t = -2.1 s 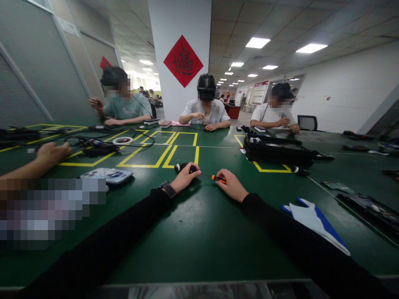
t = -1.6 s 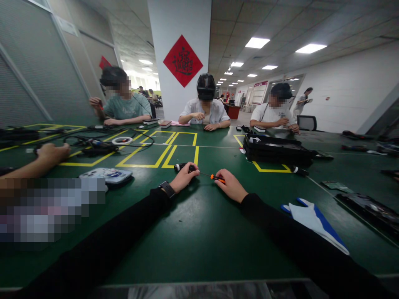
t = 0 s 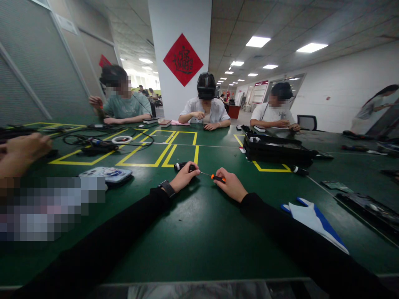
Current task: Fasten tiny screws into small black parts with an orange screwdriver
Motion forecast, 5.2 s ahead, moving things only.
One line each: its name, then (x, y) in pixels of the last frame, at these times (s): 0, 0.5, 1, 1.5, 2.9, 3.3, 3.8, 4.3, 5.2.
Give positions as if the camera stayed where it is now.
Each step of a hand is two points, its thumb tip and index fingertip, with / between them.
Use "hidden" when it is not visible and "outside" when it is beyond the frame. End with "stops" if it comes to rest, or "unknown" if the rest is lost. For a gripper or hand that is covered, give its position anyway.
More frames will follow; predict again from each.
right hand: (216, 182)/(216, 178) (216, 180)/(214, 176) (216, 180)/(214, 177) (215, 178)/(217, 177) (221, 169)/(218, 173) (221, 173)/(219, 168) (215, 181)/(215, 179) stops

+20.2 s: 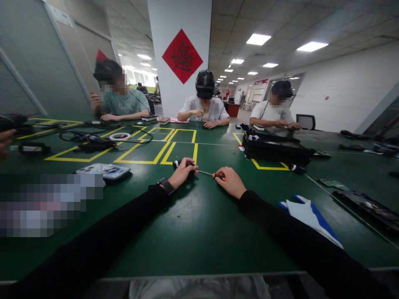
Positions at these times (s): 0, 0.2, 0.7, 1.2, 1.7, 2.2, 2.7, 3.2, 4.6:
orange and black screwdriver: (216, 175) (216, 176) (216, 177) (230, 179) stops
small black plastic part: (190, 166) (190, 171) (199, 169) (206, 173) (208, 173) (209, 171) (284, 158) (298, 172) (308, 177)
left hand: (196, 166)/(195, 163) (193, 161)/(194, 161) (201, 168)/(205, 163) (206, 171)/(210, 169) (207, 171)/(211, 167) (209, 173)/(207, 166) (202, 175)/(201, 160) (200, 176)/(203, 175) (194, 172)/(197, 174)
right hand: (217, 178)/(218, 177) (216, 179)/(216, 174) (213, 178)/(210, 166) (203, 183)/(205, 164) (207, 181)/(206, 163) (208, 178)/(205, 162) (281, 162)/(283, 151) (293, 174)/(295, 169) (208, 174)/(211, 174)

